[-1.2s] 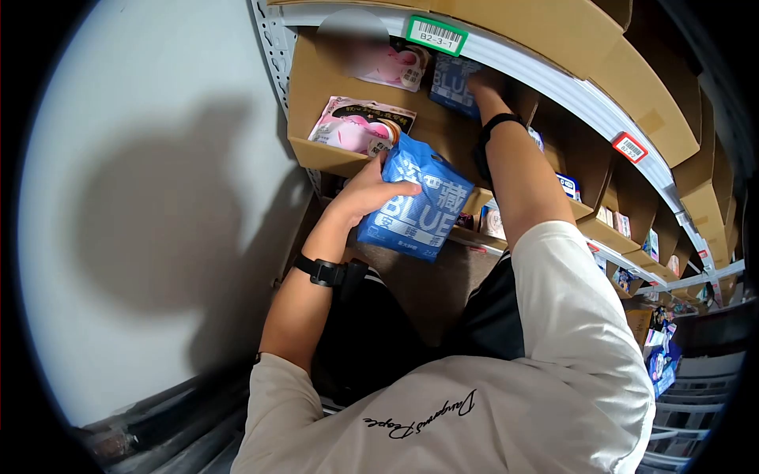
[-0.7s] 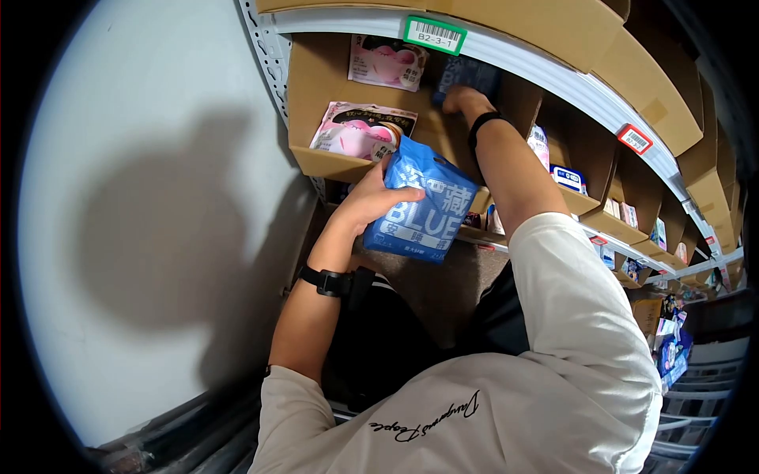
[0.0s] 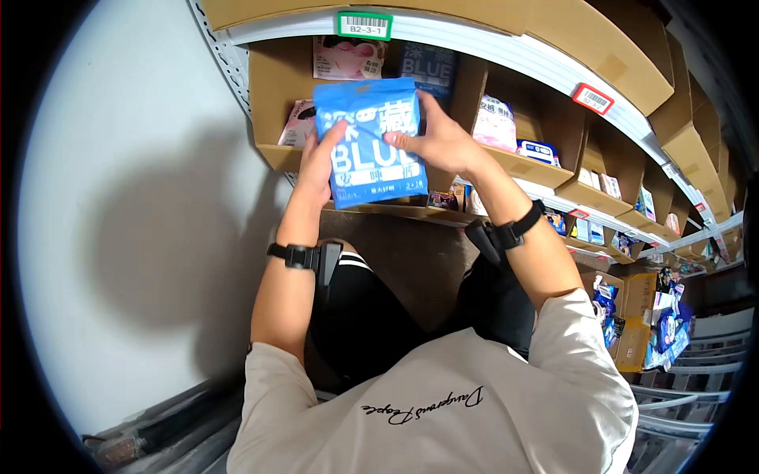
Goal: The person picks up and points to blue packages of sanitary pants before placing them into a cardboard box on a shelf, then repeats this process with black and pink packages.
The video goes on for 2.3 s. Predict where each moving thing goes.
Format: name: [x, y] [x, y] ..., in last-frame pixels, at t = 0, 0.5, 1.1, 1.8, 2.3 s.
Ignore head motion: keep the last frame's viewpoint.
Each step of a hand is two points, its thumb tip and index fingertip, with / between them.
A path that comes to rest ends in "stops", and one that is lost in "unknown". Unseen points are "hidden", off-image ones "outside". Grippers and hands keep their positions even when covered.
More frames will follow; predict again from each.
blue sanitary pants package: [370, 142] [404, 132] [425, 126] [425, 126] hidden
left hand: [343, 121]/[340, 113] [406, 170]/[388, 132] [381, 149]/[372, 108] [593, 283]/[593, 257] [609, 259]/[601, 244]
right hand: [388, 132]/[420, 91] [420, 127]/[428, 109] [586, 248]/[581, 234] [611, 322]/[609, 324] [603, 287]/[603, 308]

